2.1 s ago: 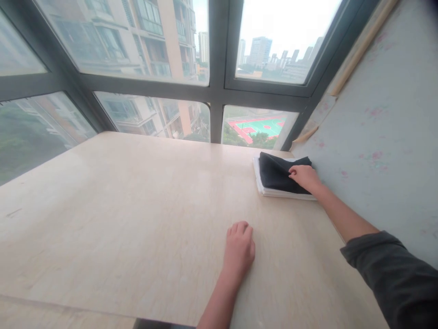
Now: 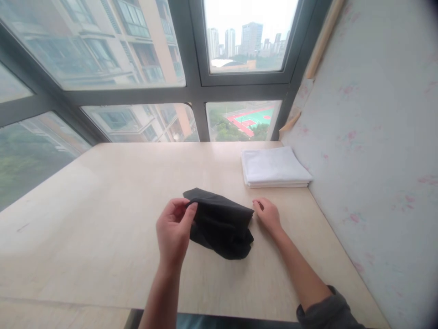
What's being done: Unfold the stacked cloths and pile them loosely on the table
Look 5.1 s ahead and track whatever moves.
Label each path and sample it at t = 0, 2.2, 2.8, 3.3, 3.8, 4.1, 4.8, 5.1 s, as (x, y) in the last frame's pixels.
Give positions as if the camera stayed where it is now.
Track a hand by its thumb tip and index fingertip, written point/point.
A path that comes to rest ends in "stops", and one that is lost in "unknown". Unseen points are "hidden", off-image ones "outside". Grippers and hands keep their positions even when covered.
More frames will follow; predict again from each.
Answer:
black T-shirt: (220, 224) hidden hidden (110, 206) (135, 232) (138, 220) stops
right hand: (257, 203)/(252, 204) (228, 221)/(226, 221) (222, 234)/(217, 230) (222, 235)/(217, 233) (220, 235)/(214, 233) (258, 199)/(253, 197) (275, 169)/(270, 166) (275, 167)/(272, 167)

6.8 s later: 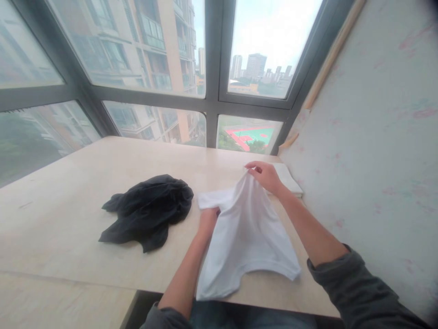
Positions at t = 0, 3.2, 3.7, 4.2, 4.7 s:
plain white T-shirt: (245, 239) (201, 208) (216, 165) (162, 190) (151, 204)
right hand: (249, 170)/(246, 169) (199, 186)/(211, 191) (235, 56)/(238, 80) (149, 137)/(151, 138) (274, 181)/(267, 176)

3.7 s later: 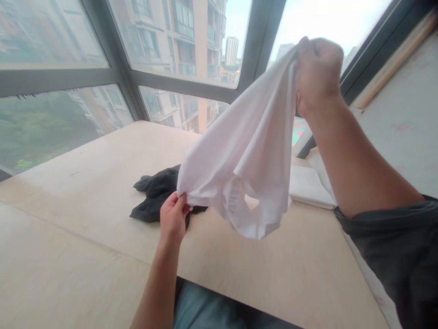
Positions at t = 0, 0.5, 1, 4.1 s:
plain white T-shirt: (243, 160) (185, 176) (157, 189) (157, 189)
left hand: (189, 194)/(189, 194) (150, 204)/(142, 198) (209, 211)/(209, 207) (215, 194)/(220, 193)
right hand: (301, 31)/(295, 63) (189, 121)/(190, 123) (301, 185)/(293, 179) unknown

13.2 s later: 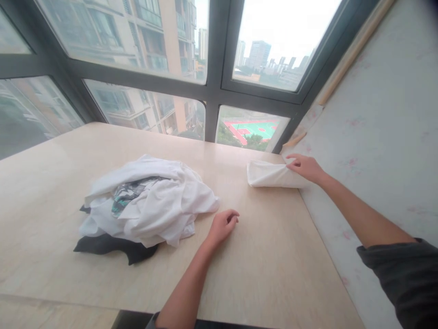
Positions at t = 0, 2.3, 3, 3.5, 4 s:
off-white T-shirt: (275, 175) (185, 258) (188, 213) (148, 201) (132, 194)
right hand: (288, 166)/(286, 160) (253, 164)/(254, 165) (274, 138)/(269, 138) (253, 205)/(246, 204) (262, 225)/(255, 225)

